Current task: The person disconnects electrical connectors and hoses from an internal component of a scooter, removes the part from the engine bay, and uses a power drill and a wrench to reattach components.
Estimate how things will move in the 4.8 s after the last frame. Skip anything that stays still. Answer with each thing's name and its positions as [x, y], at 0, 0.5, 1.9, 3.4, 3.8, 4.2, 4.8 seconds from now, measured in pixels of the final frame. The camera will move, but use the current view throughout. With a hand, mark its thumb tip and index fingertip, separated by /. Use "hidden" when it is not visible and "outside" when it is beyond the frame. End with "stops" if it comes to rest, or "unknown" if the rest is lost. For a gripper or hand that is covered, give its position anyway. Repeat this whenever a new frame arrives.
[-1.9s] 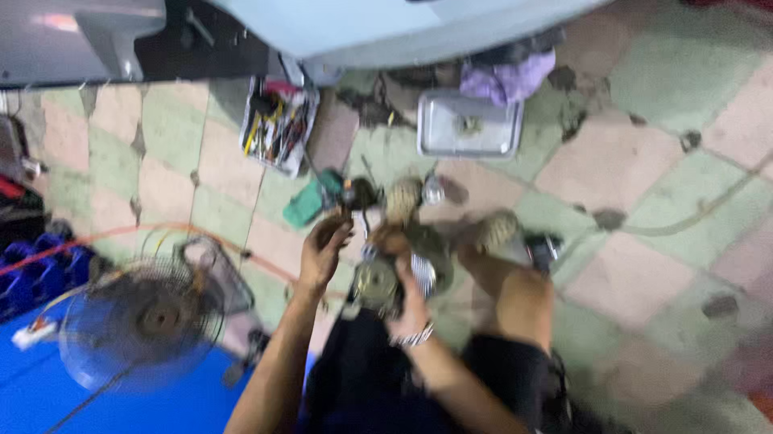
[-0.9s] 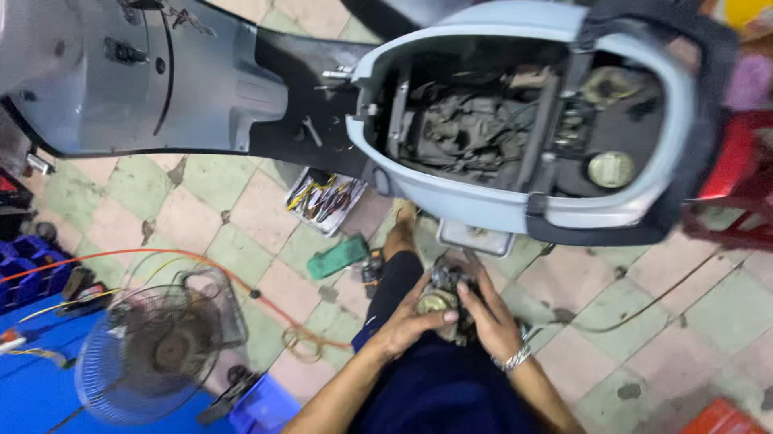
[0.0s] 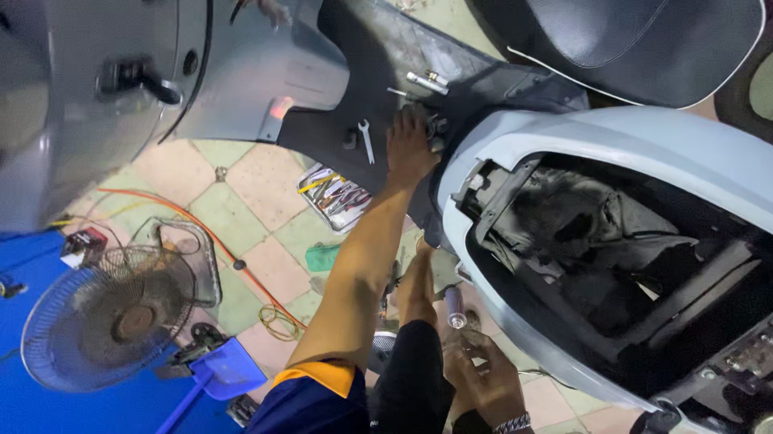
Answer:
metal carburetor: [425, 124] [409, 150] stops
small black choke valve with brass needle and wire: [476, 357] outside [190, 391] outside hidden hidden hidden
left hand: [438, 152]/[417, 106] [452, 318]/[445, 301] outside outside outside outside outside
right hand: [462, 357]/[466, 336] outside/[498, 418] [166, 393]/[175, 368] outside outside outside outside

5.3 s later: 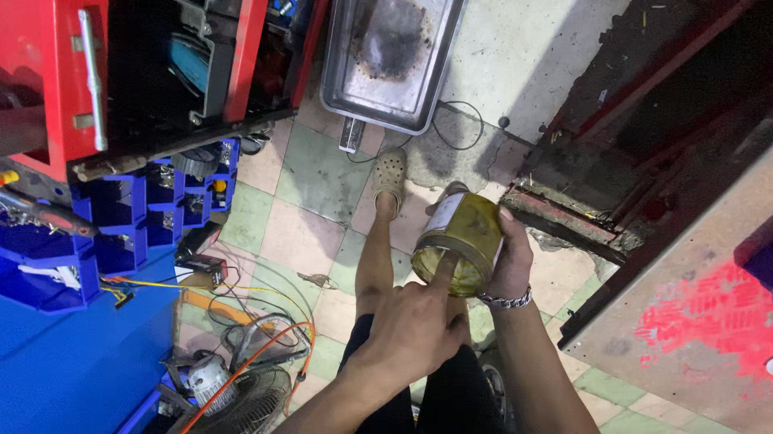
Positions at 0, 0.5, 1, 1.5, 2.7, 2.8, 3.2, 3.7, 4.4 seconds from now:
jar of yellow grease: [460, 242] [454, 238] [327, 154] [320, 141] hidden hidden hidden hidden hidden
left hand: [461, 323]/[441, 254] [443, 309]/[417, 227] [349, 170]/[307, 139] [336, 154]/[307, 124] outside outside outside outside outside
right hand: [506, 212]/[452, 195] [493, 208]/[445, 202] [411, 188]/[400, 189] [408, 229]/[411, 226] outside outside outside outside outside

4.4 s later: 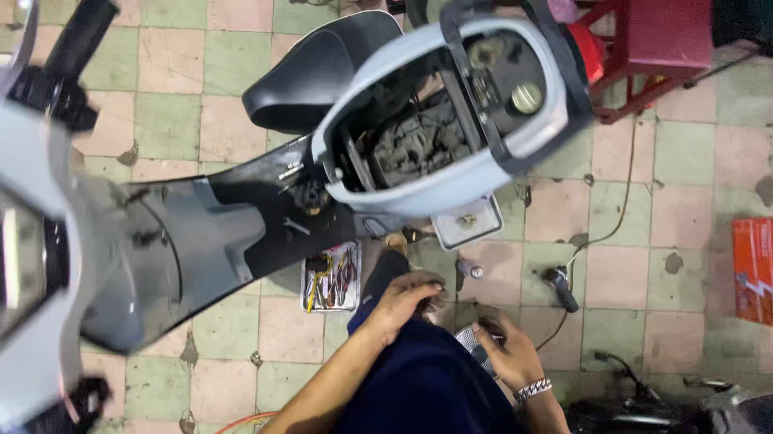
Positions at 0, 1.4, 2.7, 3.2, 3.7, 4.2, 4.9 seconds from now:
small black choke valve with brass needle and wire: [492, 329] [458, 157] [456, 151] [462, 152] hidden hidden hidden
left hand: [432, 285]/[438, 280] [362, 181]/[363, 176] [318, 163]/[325, 160] [339, 154]/[345, 151] [385, 148]/[384, 146] [385, 145]/[384, 143] [410, 152]/[413, 147]
right hand: [477, 326]/[487, 311] [458, 157]/[453, 150] [467, 149]/[451, 149] [463, 151]/[453, 152] [450, 154]/[446, 166] [439, 152]/[440, 153] [431, 147]/[430, 154]

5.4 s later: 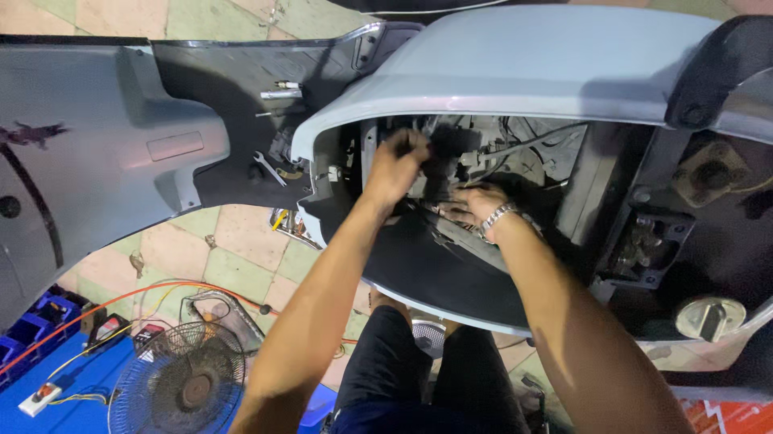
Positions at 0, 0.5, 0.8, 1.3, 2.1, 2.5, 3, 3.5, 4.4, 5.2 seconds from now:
left hand: [424, 151]/[426, 143] [436, 183]/[458, 187] [442, 179]/[462, 181] [447, 179]/[467, 180] [456, 196]/[465, 172] [456, 201]/[468, 165] [446, 211]/[465, 176] [450, 165]/[463, 173] [451, 158]/[467, 154] [449, 166]/[452, 161]
right hand: [456, 190]/[449, 192] [492, 185]/[482, 182] [489, 187]/[483, 184] [483, 187]/[481, 182] [483, 184]/[481, 182] [485, 180]/[481, 180] [496, 180]/[487, 179] [486, 188]/[489, 176] [484, 191]/[489, 177] [488, 187]/[493, 172]

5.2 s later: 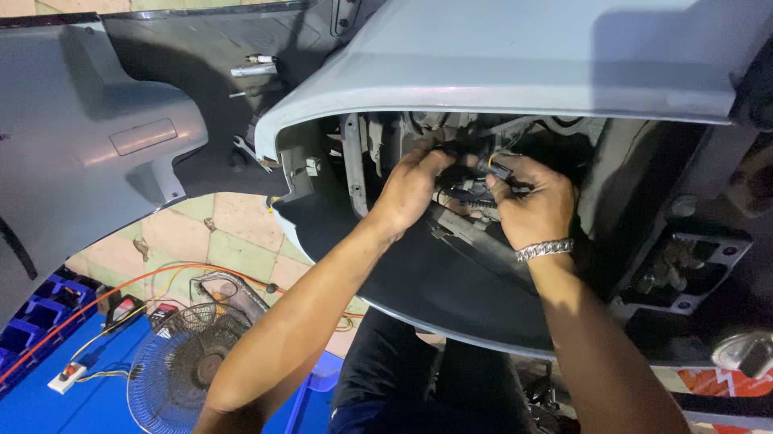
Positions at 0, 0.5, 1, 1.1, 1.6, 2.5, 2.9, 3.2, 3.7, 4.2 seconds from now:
left hand: [443, 155]/[448, 146] [447, 163]/[456, 123] [442, 202]/[462, 138] [442, 203]/[463, 139] [446, 228]/[478, 169] [456, 209]/[484, 156] [448, 209]/[467, 150] [451, 207]/[480, 152] [447, 207]/[479, 156] [443, 169]/[446, 178]
right hand: [489, 178]/[495, 159] [487, 177]/[491, 161] [491, 167]/[493, 160] [494, 166]/[495, 159] [504, 150]/[502, 165] [507, 146]/[503, 169] [506, 146]/[505, 171] [506, 145]/[507, 173] [501, 147]/[502, 169] [497, 154]/[496, 160]

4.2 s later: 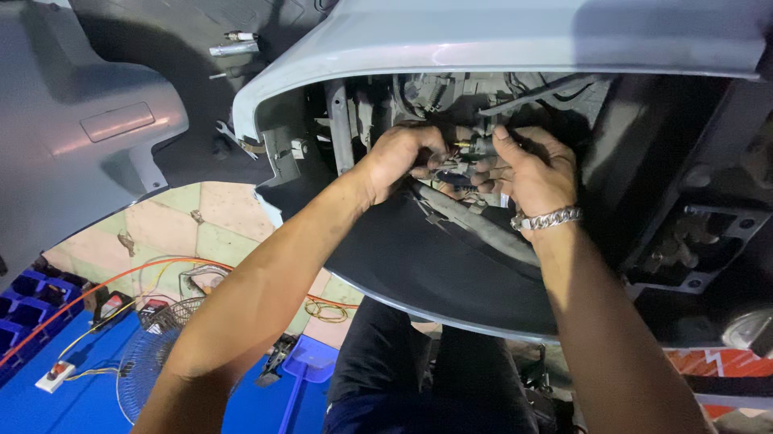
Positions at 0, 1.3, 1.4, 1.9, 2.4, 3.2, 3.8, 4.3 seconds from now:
metal carburetor: hidden hidden hidden hidden hidden [222, 127] [281, 123] [180, 201]
small black choke valve with brass needle and wire: [487, 147] [513, 142] [513, 143] [517, 142] [521, 141] [499, 140] [497, 149] [499, 147]
left hand: [439, 148]/[442, 158] [449, 176]/[476, 133] [450, 177]/[475, 131] [446, 195]/[466, 131] [412, 218]/[410, 179] [308, 222]/[301, 207] [268, 94]/[268, 120] [140, 192]/[162, 166]
right hand: [496, 131]/[495, 138] [491, 139]/[502, 128] [492, 139]/[503, 129] [495, 135]/[504, 128] [500, 130]/[510, 129] [491, 138]/[493, 139] [494, 143]/[493, 137] [504, 147]/[490, 153]

